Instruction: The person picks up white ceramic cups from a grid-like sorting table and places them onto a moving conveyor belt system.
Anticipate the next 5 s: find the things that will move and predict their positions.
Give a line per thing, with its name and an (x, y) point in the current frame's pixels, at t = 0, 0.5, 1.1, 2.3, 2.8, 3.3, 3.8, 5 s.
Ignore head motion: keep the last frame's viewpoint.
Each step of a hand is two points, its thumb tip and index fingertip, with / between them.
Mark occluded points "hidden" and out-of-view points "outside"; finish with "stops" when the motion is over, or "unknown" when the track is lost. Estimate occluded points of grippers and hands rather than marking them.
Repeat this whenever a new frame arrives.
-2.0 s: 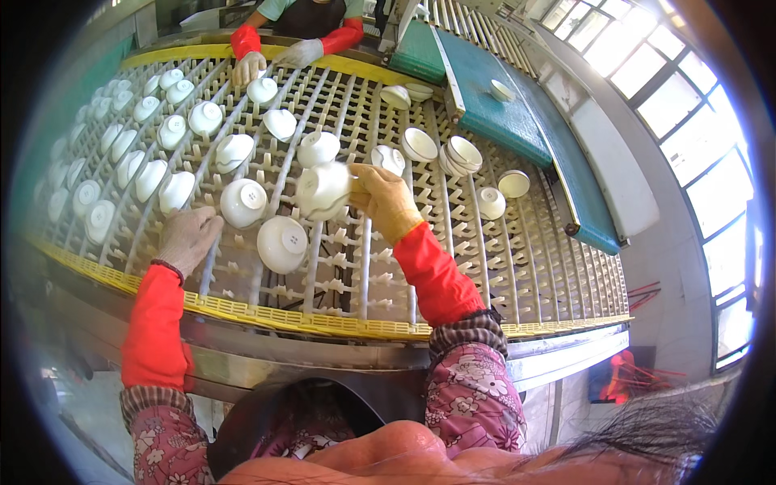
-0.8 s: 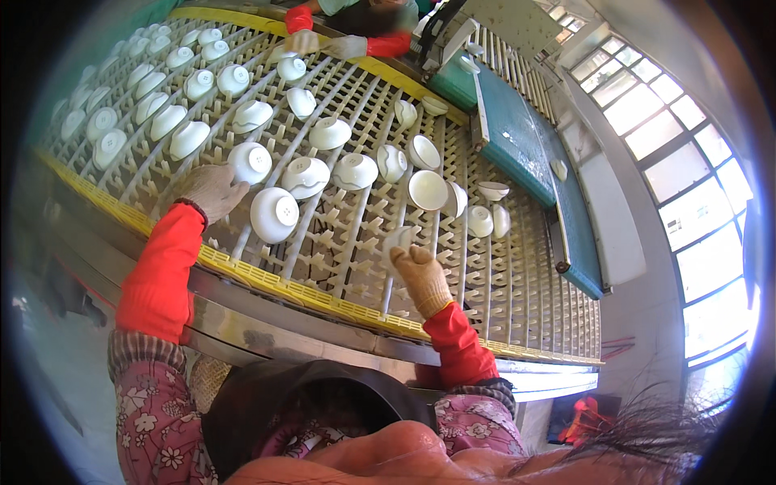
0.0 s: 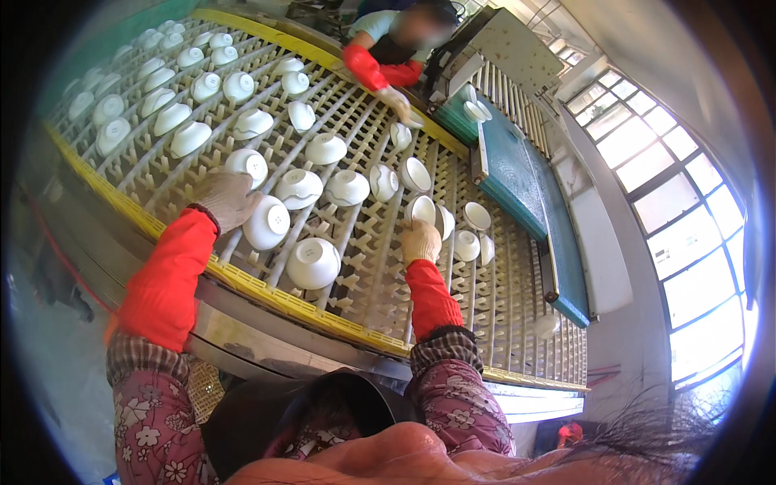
white ceramic bowl: (313, 263) (313, 263) (313, 263) (313, 263) (313, 263) (313, 256) (321, 262) (339, 268)
white ceramic bowl: (421, 212) (371, 257) (377, 251) stops
white ceramic bowl: (547, 325) (547, 325) (547, 325) (547, 325) (547, 325) (511, 302) (464, 274) (455, 298)
left hand: (256, 206)/(238, 207) (256, 207)/(239, 216) (249, 208)/(235, 216) (279, 218)/(264, 215) (292, 224)/(278, 222) (292, 225)/(280, 229) (307, 236)/(287, 239) (387, 300)/(385, 280)
right hand: (403, 239)/(406, 238) (410, 238)/(396, 239) (384, 239)/(386, 239) (402, 229)/(417, 221) (510, 306)/(528, 304) (504, 334)/(504, 339) (444, 269)/(442, 251) (438, 281)/(427, 279)

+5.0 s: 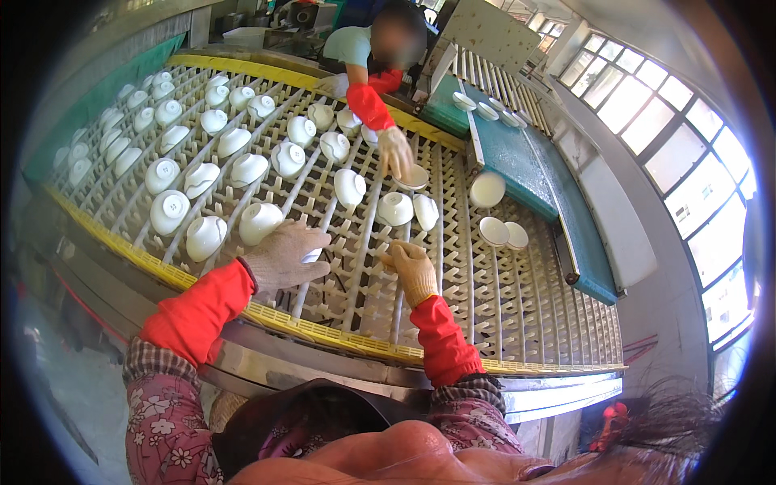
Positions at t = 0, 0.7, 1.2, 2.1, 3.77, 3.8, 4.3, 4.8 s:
white ceramic bowl: (493, 230) (493, 234) (493, 236) (337, 186) (302, 192) stops
white ceramic bowl: hidden hidden hidden (504, 227) (412, 254) (401, 250) (316, 247) (316, 247)
white ceramic bowl: hidden hidden hidden (517, 245) (517, 245) (517, 245) (517, 245) (495, 240)
left hand: (320, 286)/(319, 266) (299, 267)/(295, 241) (296, 268)/(287, 246) (309, 259)/(298, 249) (299, 251)/(283, 247) (298, 251)/(282, 248) (299, 242)/(282, 243) (300, 242)/(282, 242)
right hand: (394, 262)/(384, 263) (461, 236)/(477, 233) (462, 238)/(468, 241) (361, 186)/(347, 190) (422, 245)/(402, 250) (410, 240)/(388, 245) (467, 229)/(475, 228) (483, 255)/(489, 260)

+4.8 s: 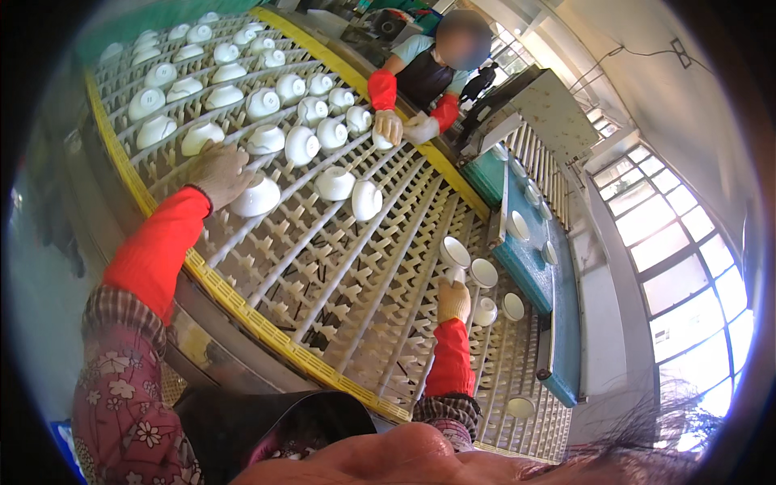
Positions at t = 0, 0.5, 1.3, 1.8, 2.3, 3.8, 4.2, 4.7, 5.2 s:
white ceramic bowl: (255, 195) (260, 195) (269, 187) (272, 188) hidden (264, 195) stops
white ceramic bowl: (455, 278) (339, 223) (280, 217) (280, 217) (284, 214) (304, 219) stops
white ceramic bowl: (455, 252) (455, 252) (453, 253) (412, 276) (324, 282) stops
left hand: (251, 191)/(236, 185) (256, 191)/(247, 193) (258, 203)/(249, 185) (258, 203)/(254, 186) (275, 215)/(269, 194) (333, 267)/(323, 256) (365, 328)/(352, 319) (344, 336)/(336, 333) (344, 337)/(340, 332)
right hand: (439, 293)/(444, 303) (363, 234)/(343, 229) (433, 281)/(441, 281) (398, 284)/(392, 284) (416, 281)/(419, 277) (385, 356)/(377, 343) (389, 319)/(383, 311) (384, 320)/(370, 316) (388, 328)/(374, 322)

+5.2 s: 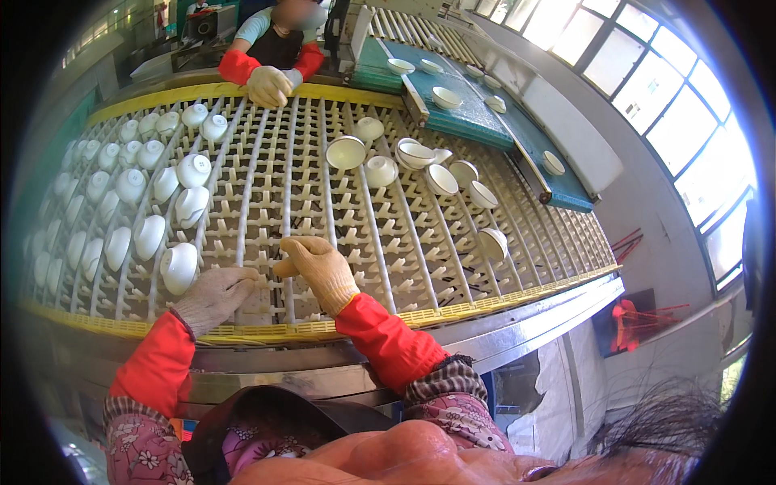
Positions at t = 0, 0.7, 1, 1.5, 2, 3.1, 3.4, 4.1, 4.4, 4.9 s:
left hand: (254, 297)/(257, 294) (253, 289)/(250, 284) (255, 290)/(250, 284) (269, 290)/(264, 295) (278, 291)/(266, 299) (294, 278)/(281, 281) (291, 277)/(279, 282) (314, 281)/(301, 287) (326, 280)/(310, 287) (325, 281)/(310, 283)
right hand: (287, 259)/(282, 262) (299, 256)/(293, 260) (307, 256)/(299, 259) (319, 256)/(312, 258) (331, 256)/(322, 261) (352, 259)/(340, 264) (356, 260)/(347, 264) (374, 260)/(360, 265) (379, 260)/(366, 264) (451, 223)/(463, 216)

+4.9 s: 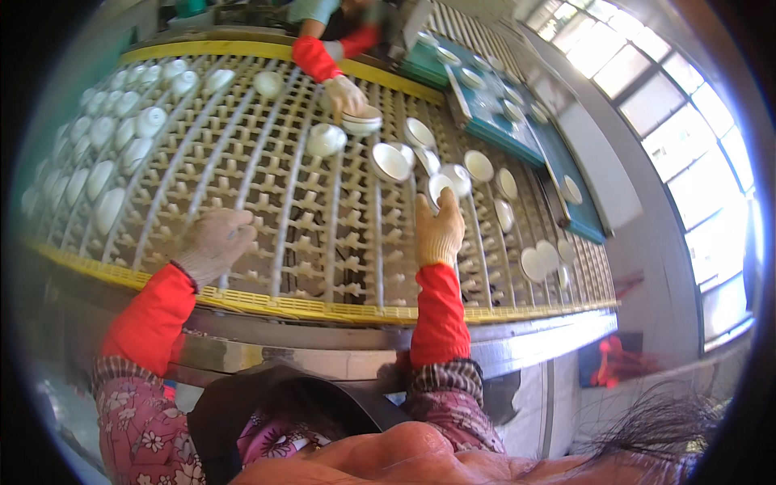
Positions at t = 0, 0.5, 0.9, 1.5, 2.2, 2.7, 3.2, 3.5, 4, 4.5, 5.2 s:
white ceramic bowl: (390, 161) (390, 161) (402, 160) (320, 213) (250, 259) (252, 256) (244, 263) (238, 256) (229, 244) stops
white ceramic bowl: (441, 190) (444, 194) (442, 190) (438, 193) (329, 188) (310, 207) stops
white ceramic bowl: hidden hidden (533, 271) (533, 271) (533, 271) (533, 271) (544, 260) (542, 258) (470, 219) (359, 185) (359, 185)
left hand: (251, 246)/(240, 246) (274, 253)/(262, 255) (397, 208)/(396, 184) (334, 216)/(319, 226) (261, 239)/(253, 229) (255, 235)/(246, 229) (253, 235)/(240, 231) (257, 236)/(241, 237) (299, 249)/(285, 227) (302, 247)/(289, 228) (292, 240)/(278, 217)
right hand: (420, 213)/(438, 209) (422, 219)/(439, 221) (416, 219)/(426, 215) (422, 216)/(427, 220) (362, 186)/(341, 191) (489, 249)/(500, 248) (513, 262)/(514, 274) (506, 267)/(515, 272) (478, 217)/(472, 212) (455, 196)/(455, 205) (466, 200)/(471, 199)

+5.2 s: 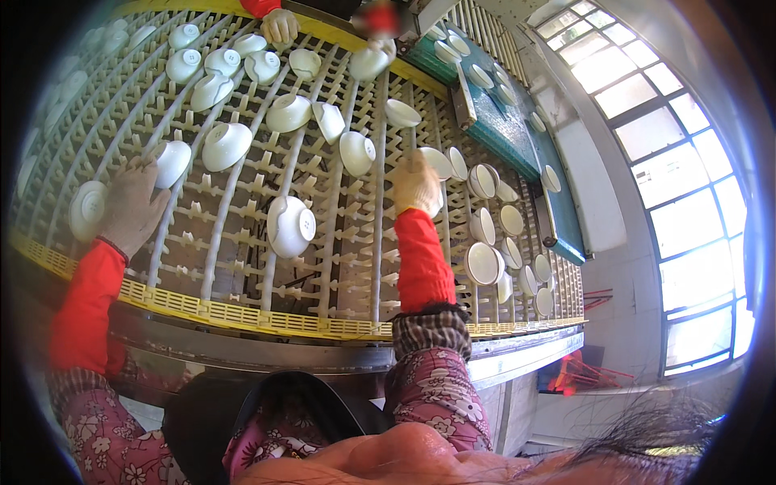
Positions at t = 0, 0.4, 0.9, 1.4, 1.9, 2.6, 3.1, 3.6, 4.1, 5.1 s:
white ceramic bowl: (433, 164) (425, 160) (268, 162) (270, 167) (270, 167) (270, 167) (270, 167) (270, 167) (270, 167) hidden
white ceramic bowl: (483, 263) (483, 263) (483, 263) (480, 256) (436, 237) (401, 233) (327, 172) (313, 179) stops
white ceramic bowl: (483, 226) (483, 226) (483, 226) (483, 226) (483, 226) (483, 226) (483, 226) (474, 213) (407, 237) (302, 171)
white ceramic bowl: (291, 227) (291, 227) (291, 227) (291, 227) (287, 222) (289, 245) (280, 241) (272, 240) (283, 241) hidden
left hand: (162, 206)/(153, 179) (161, 203)/(151, 183) (163, 205)/(150, 196) (183, 206)/(170, 184) (282, 227)/(273, 206) (297, 211)/(288, 226) (286, 207)/(268, 210) (276, 203)/(261, 205) (369, 274)/(381, 231) (199, 191)/(175, 202)
right hand: (398, 175)/(406, 176) (403, 174)/(412, 182) (320, 157)/(304, 158) (452, 277)/(463, 281) (413, 256)/(420, 259) (386, 249)/(385, 255) (355, 176)/(334, 181) (453, 230)/(470, 230) (391, 276)/(388, 270) (477, 245)/(472, 248)

